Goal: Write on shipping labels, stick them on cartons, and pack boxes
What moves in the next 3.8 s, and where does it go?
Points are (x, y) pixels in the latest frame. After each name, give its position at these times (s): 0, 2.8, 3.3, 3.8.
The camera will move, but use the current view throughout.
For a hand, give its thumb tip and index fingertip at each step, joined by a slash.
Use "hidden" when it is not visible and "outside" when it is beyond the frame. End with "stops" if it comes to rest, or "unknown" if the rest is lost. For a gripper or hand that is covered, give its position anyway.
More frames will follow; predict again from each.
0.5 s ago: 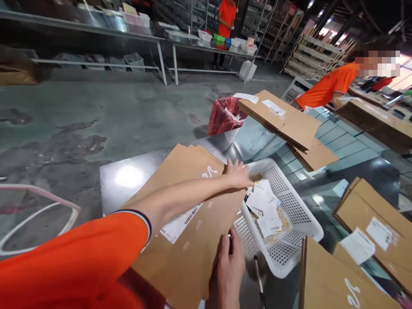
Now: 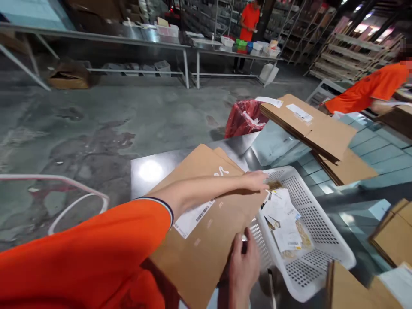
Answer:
stack of flattened brown cartons: (201, 221) (206, 212) (212, 174) (195, 211)
left hand: (268, 184)/(268, 178) (178, 161)/(177, 145) (169, 170)/(174, 162) (177, 174)/(177, 186)
right hand: (243, 236)/(248, 230) (264, 222)/(281, 214) (245, 233)/(263, 219) (243, 223)/(239, 213)

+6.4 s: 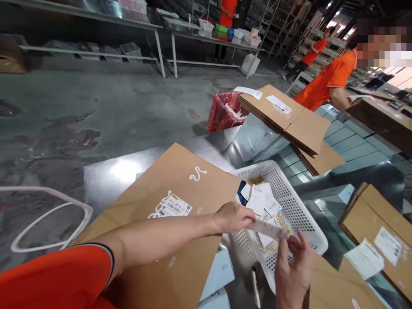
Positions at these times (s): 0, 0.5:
white shipping label: (266, 228) (259, 196)
left hand: (252, 219)/(253, 224) (254, 197)/(249, 204)
right hand: (282, 239)/(296, 229) (255, 217)/(253, 219)

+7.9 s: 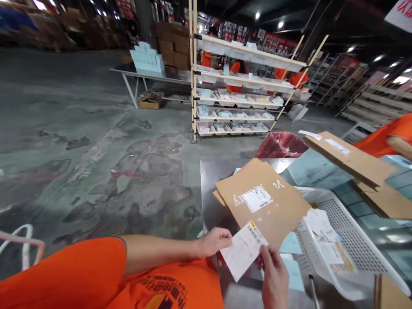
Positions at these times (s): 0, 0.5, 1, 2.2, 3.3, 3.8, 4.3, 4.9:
white shipping label: (244, 250) (245, 245) (246, 246) (223, 248) (219, 245) (218, 244) (227, 240) (219, 256)
left hand: (236, 244)/(231, 246) (242, 241)/(235, 244) (242, 241)/(235, 245) (234, 242)/(236, 242) (227, 242)/(229, 243) (226, 242)/(228, 242) (231, 239)/(231, 220) (235, 231)/(228, 237)

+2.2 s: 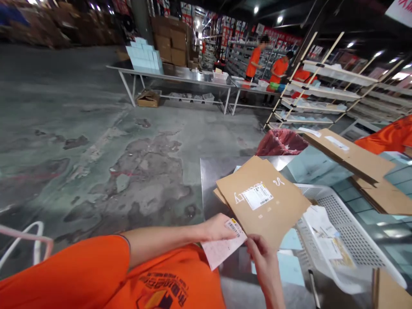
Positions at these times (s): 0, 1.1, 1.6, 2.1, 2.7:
white shipping label: (224, 245) (220, 242) (219, 241) (228, 237) (221, 253)
left hand: (235, 239)/(237, 239) (228, 239)/(230, 240) (227, 239)/(229, 239) (232, 236)/(232, 217) (236, 228)/(229, 234)
right hand: (249, 237)/(246, 239) (244, 240)/(244, 248) (243, 237)/(242, 245) (242, 234)/(242, 245) (230, 235)/(232, 242)

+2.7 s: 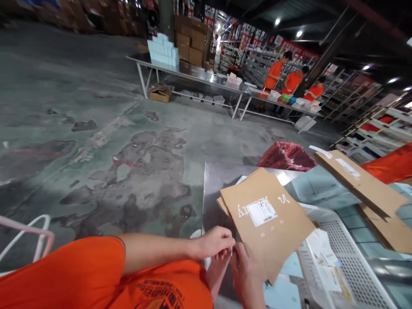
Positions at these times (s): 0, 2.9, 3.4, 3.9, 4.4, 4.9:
white shipping label: (219, 269) hidden hidden hidden (241, 259) (242, 250)
left hand: (238, 245)/(230, 250) (255, 233)/(257, 239) (255, 211)/(255, 230) (260, 214)/(259, 220) (255, 218)/(248, 227) (236, 252)/(231, 249)

